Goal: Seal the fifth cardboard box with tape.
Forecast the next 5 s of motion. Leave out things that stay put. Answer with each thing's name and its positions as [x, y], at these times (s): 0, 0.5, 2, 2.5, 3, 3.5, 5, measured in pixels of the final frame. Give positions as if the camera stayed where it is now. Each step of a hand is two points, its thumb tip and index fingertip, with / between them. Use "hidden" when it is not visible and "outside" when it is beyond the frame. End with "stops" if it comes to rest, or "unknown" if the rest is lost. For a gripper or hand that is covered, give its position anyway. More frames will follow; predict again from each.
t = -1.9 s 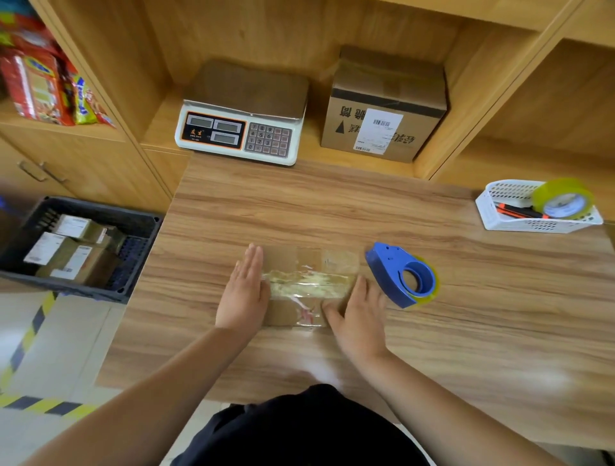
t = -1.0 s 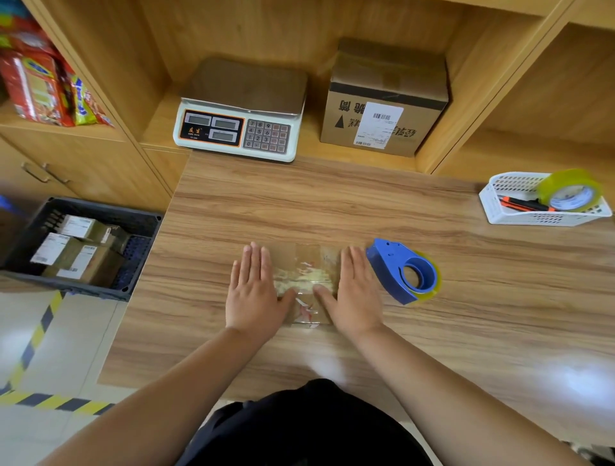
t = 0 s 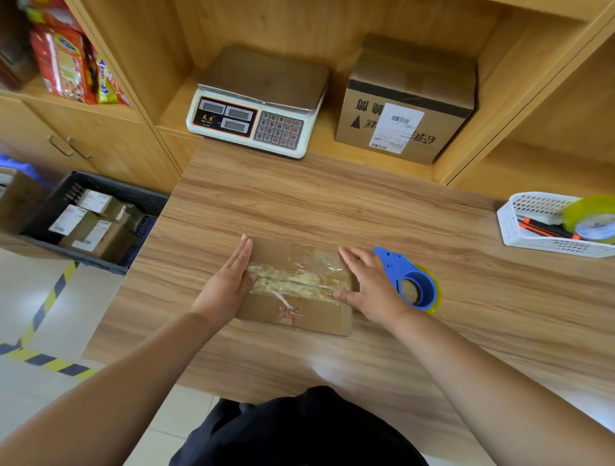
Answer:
small taped cardboard box with shipping label: [296, 286] [300, 284] [297, 289] [293, 287] [293, 287] [292, 288] [313, 293]
left hand: [255, 270]/[249, 236] [295, 269]/[263, 225] [296, 271]/[272, 221] [282, 238]/[273, 231] [272, 227]/[271, 236] [265, 229]/[252, 237] [322, 291]/[311, 243]
right hand: [330, 291]/[339, 244] [313, 301]/[342, 267] [279, 267]/[286, 226] [272, 233]/[289, 229] [274, 255]/[283, 225] [288, 252]/[310, 214] [307, 277]/[327, 250]

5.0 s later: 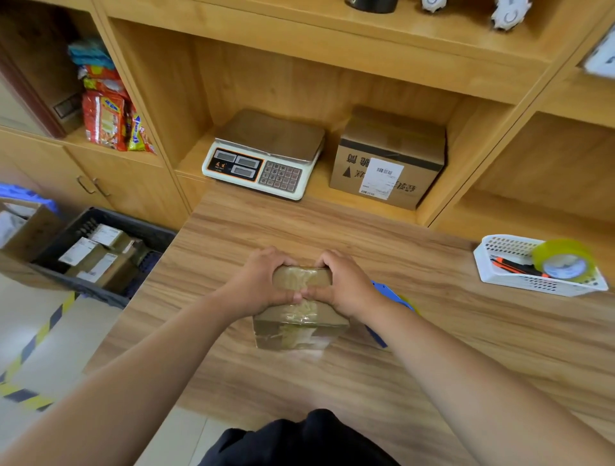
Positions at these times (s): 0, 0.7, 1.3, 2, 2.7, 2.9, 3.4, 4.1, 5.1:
left hand: [307, 302]/[301, 265] [287, 262]/[294, 270] [288, 259]/[300, 267] [285, 253]/[271, 263] [301, 349]/[264, 299] [302, 348]/[265, 299] [292, 349]/[261, 300] [294, 340]/[258, 300] [294, 340]/[260, 297]
right hand: [296, 293]/[314, 271] [288, 279]/[314, 274] [310, 260]/[317, 276] [322, 257]/[322, 269] [293, 348]/[334, 290] [290, 341]/[329, 276] [290, 305]/[312, 248] [278, 325]/[301, 257] [286, 264]/[306, 261]

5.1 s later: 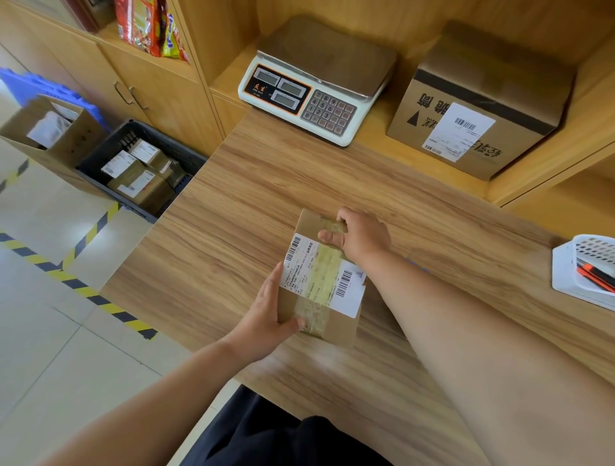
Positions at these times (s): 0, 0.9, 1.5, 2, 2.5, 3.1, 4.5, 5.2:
small taped cardboard box with shipping label: [324, 277] [326, 279] [333, 268] [322, 280] [321, 281] [320, 294] [316, 310] [322, 272]
left hand: [309, 319]/[279, 260] [301, 318]/[285, 261] [321, 274]/[274, 202] [321, 269]/[321, 228] [324, 257]/[321, 240] [320, 276]/[316, 262] [313, 253]/[313, 269] [311, 249]/[298, 219]
right hand: [315, 227]/[340, 227] [349, 233]/[370, 229] [353, 254]/[380, 234] [328, 265]/[334, 232] [329, 262]/[334, 243] [324, 281]/[328, 258] [340, 253]/[341, 270] [340, 261]/[355, 243]

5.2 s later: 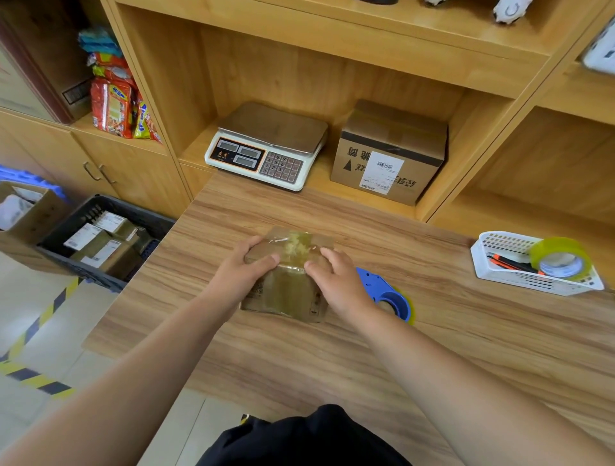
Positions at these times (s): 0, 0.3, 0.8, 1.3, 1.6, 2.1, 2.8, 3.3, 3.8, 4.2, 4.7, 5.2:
small taped cardboard box with shipping label: [290, 275] [296, 277] [293, 281] [291, 280] [291, 281] [290, 282] [276, 273] [276, 272] [276, 274] [277, 274] [276, 264] [278, 270]
left hand: [279, 255]/[266, 237] [282, 299]/[263, 257] [278, 318]/[252, 270] [276, 316]/[258, 277] [273, 315]/[257, 276] [276, 312]/[258, 276] [264, 269]/[230, 272] [245, 262]/[234, 278] [224, 265]/[231, 273] [223, 284]/[236, 291] [233, 271]/[237, 257] [236, 265]/[237, 260]
right hand: [302, 262]/[313, 251] [297, 304]/[324, 266] [284, 303]/[325, 257] [278, 295]/[313, 243] [279, 289]/[309, 236] [288, 267]/[313, 240] [287, 261]/[326, 254] [298, 253]/[323, 254] [320, 247]/[320, 259] [320, 267]/[320, 282] [324, 227]/[324, 248] [314, 272]/[312, 267]

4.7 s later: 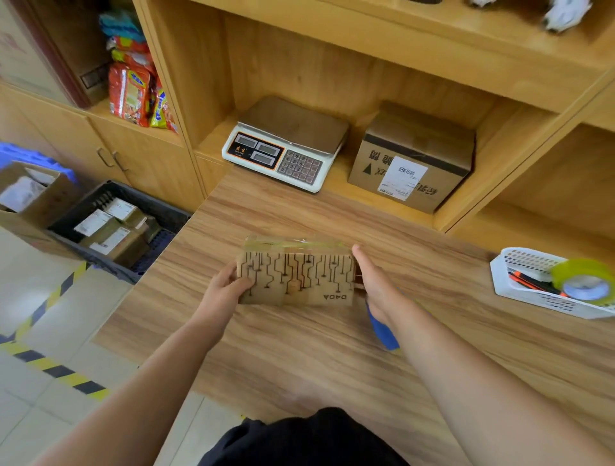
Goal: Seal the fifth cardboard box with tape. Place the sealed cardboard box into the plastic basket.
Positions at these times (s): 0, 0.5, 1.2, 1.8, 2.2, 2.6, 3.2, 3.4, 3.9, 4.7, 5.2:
small taped cardboard box with shipping label: [297, 273] [298, 279] [297, 282] [296, 282] [286, 308] [174, 336] outside outside outside [12, 171] [106, 202]
left hand: [253, 278]/[257, 264] [256, 271]/[255, 265] [250, 270]/[246, 266] [246, 271]/[249, 284] [229, 320]/[241, 309] [99, 379]/[104, 351] outside outside outside outside [78, 196]/[85, 197]
right hand: [349, 238]/[344, 257] [335, 284]/[333, 278] [342, 285]/[350, 283] [344, 285]/[348, 284] [334, 314]/[338, 300] [234, 332]/[231, 314] outside outside outside [32, 184]/[63, 182] [110, 215]/[126, 218]

